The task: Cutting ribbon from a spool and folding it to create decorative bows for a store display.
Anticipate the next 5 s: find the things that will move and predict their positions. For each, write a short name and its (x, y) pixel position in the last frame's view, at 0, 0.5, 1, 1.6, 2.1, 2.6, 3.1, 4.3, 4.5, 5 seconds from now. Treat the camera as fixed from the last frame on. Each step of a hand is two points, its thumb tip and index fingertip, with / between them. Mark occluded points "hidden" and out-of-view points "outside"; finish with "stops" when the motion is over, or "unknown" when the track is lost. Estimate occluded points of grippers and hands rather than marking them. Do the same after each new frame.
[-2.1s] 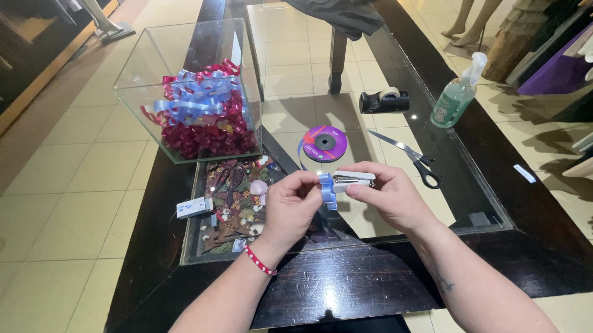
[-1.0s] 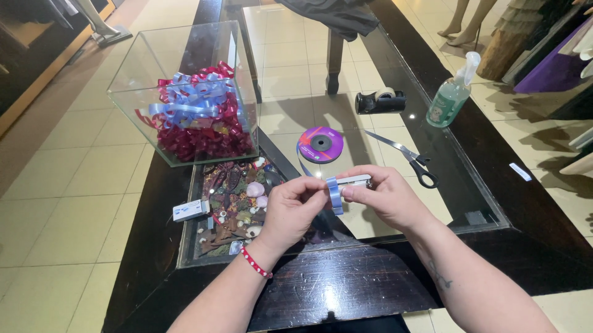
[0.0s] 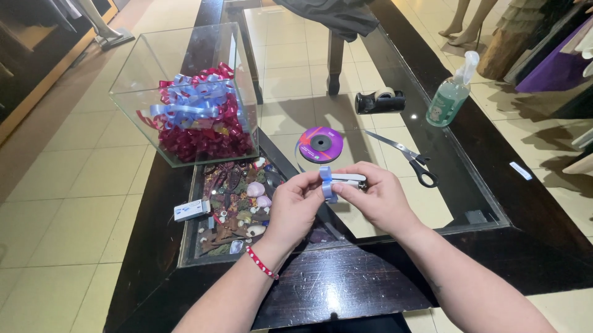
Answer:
small white stapler: (348, 180) (371, 151) (448, 140) (455, 152) stops
black-handled scissors: (409, 154) (409, 154) (409, 154) (402, 152) (379, 152) (333, 185) (325, 164) (291, 211) (293, 209) (298, 202)
light blue ribbon bow: (327, 184) (319, 183) (308, 176) (294, 169) (305, 171) (308, 174) (297, 168) (245, 149) (246, 149) (257, 153)
left hand: (334, 184)/(332, 169) (328, 186)/(323, 174) (312, 173)/(308, 170) (290, 163)/(288, 163) (305, 165)/(309, 165) (314, 172)/(317, 167) (295, 163)/(300, 159) (235, 142)/(241, 139) (239, 142)/(245, 138) (257, 147)/(260, 144)
right hand: (332, 187)/(333, 172) (361, 159)/(364, 136) (452, 153)/(455, 135) (409, 156)/(415, 156) (380, 162)/(393, 147) (341, 204)/(341, 183) (342, 179)/(338, 157) (316, 217)/(302, 215) (319, 215)/(305, 214) (317, 209)/(306, 211)

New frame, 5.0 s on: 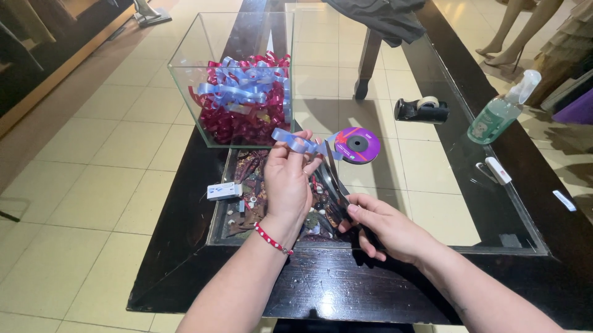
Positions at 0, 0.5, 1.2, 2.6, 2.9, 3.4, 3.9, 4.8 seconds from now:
black-handled scissors: (341, 196) (341, 193) (436, 154) (441, 155) (460, 165) stops
purple ribbon spool: (357, 144) (357, 144) (357, 144) (357, 144) (357, 144) (357, 144) (362, 156) (342, 146)
light blue ribbon bow: hidden hidden hidden hidden hidden (385, 176) (402, 156) (396, 158)
left hand: (300, 137)/(303, 135) (304, 139)/(307, 136) (295, 129)/(293, 121) (326, 188)/(322, 191) (341, 206)/(341, 207) (342, 206)/(335, 191) (355, 199)/(346, 176) (363, 196)/(348, 161)
right hand: (351, 207)/(337, 208) (349, 206)/(338, 208) (433, 162)/(442, 163) (439, 167)/(448, 153) (355, 216)/(353, 199) (400, 179)/(400, 178) (420, 164)/(419, 163) (420, 163)/(418, 163)

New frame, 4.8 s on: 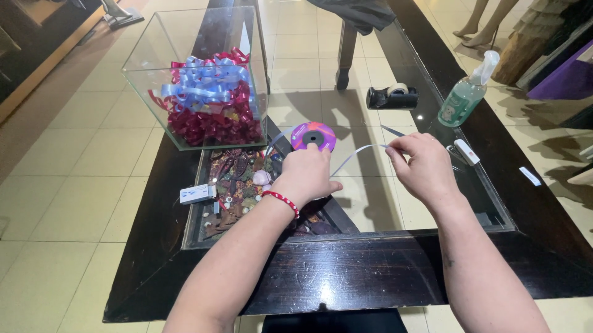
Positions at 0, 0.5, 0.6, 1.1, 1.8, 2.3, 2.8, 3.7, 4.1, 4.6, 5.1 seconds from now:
light blue ribbon bow: (367, 147) (347, 175) (347, 182) (349, 182) (351, 174) (345, 183) (334, 184) (340, 185) (340, 187) (338, 190) (336, 185)
left hand: (338, 187)/(323, 153) (340, 180)/(341, 151) (338, 177)/(341, 170) (345, 184)/(351, 170) (342, 180)/(347, 173) (348, 184)/(350, 188) (341, 179)/(344, 182) (342, 180)/(346, 169) (338, 180)/(340, 171) (341, 182)/(341, 177) (341, 178)/(343, 179)
right hand: (391, 150)/(389, 150) (366, 183)/(363, 189) (359, 189)/(361, 197) (355, 184)/(353, 189) (352, 181)/(353, 173) (344, 190)/(348, 184) (348, 189)/(344, 180) (344, 185)/(347, 189) (342, 189)/(343, 192) (349, 181)/(347, 189) (344, 184)/(344, 188)

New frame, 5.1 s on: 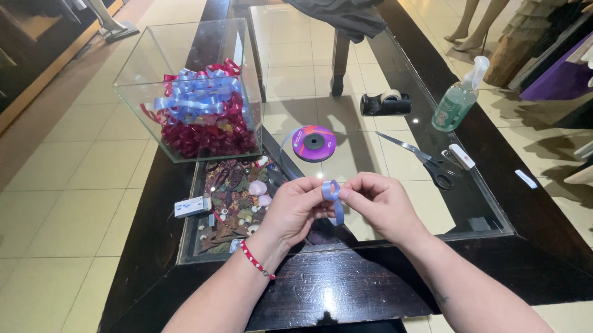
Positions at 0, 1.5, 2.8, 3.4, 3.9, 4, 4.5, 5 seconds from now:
light blue ribbon bow: (332, 194) (334, 196) (329, 192) (314, 182) (334, 199) (334, 202) (334, 209) (337, 211)
left hand: (337, 187)/(339, 188) (342, 190)/(341, 191) (331, 183)/(332, 178) (319, 174)/(320, 175) (335, 195)/(337, 192) (337, 199)/(340, 195) (340, 206)/(341, 202) (346, 208)/(346, 201)
right hand: (339, 193)/(339, 197) (341, 184)/(343, 188) (339, 186)/(336, 186) (340, 193)/(337, 194) (343, 182)/(342, 186) (342, 184)/(340, 187) (342, 187)/(340, 193) (357, 164)/(356, 166)

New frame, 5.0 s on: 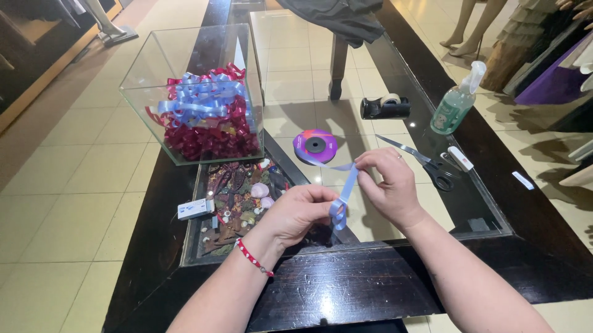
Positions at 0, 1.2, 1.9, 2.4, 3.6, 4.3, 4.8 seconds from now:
light blue ribbon bow: (339, 212) (331, 191) (344, 192) (344, 193) (344, 191) (335, 191) (336, 193)
left hand: (348, 209)/(348, 202) (334, 186)/(333, 182) (338, 190)/(339, 184) (341, 191)/(340, 184) (339, 190)/(338, 185) (347, 188)/(343, 187) (350, 189)/(343, 188)
right hand: (358, 166)/(358, 167) (341, 189)/(336, 183) (338, 190)/(336, 189) (344, 189)/(341, 189) (341, 184)/(340, 188) (345, 185)/(340, 191) (340, 186)/(339, 192)

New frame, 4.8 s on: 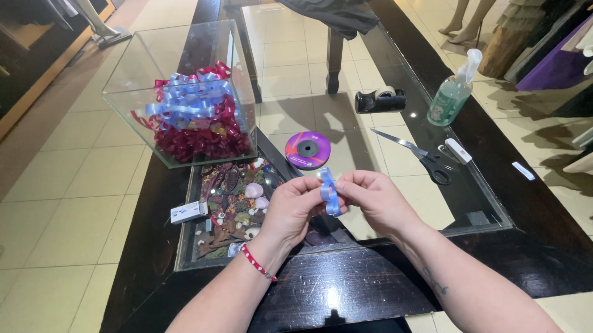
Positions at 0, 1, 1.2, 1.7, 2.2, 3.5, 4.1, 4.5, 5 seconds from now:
small white stapler: (457, 151) (457, 151) (457, 151) (457, 151) (457, 151) (457, 151) (452, 147) (415, 141) (356, 177)
light blue ribbon bow: (329, 191) (337, 190) (331, 191) (325, 190) (330, 194) (322, 194) (317, 190) (321, 191) (324, 190)
left hand: (343, 188)/(336, 186) (333, 189)/(332, 185) (331, 189)/(329, 185) (335, 186)/(330, 184) (335, 191)/(330, 187) (318, 189)/(321, 181) (318, 188)/(317, 181) (316, 188)/(317, 179) (319, 188)/(322, 179)
right hand: (334, 184)/(333, 190) (336, 186)/(335, 192) (335, 187)/(332, 192) (335, 186)/(333, 189) (334, 190)/(332, 193) (370, 154)/(366, 156) (452, 153)/(459, 149) (421, 139)/(414, 127) (353, 186)/(347, 171)

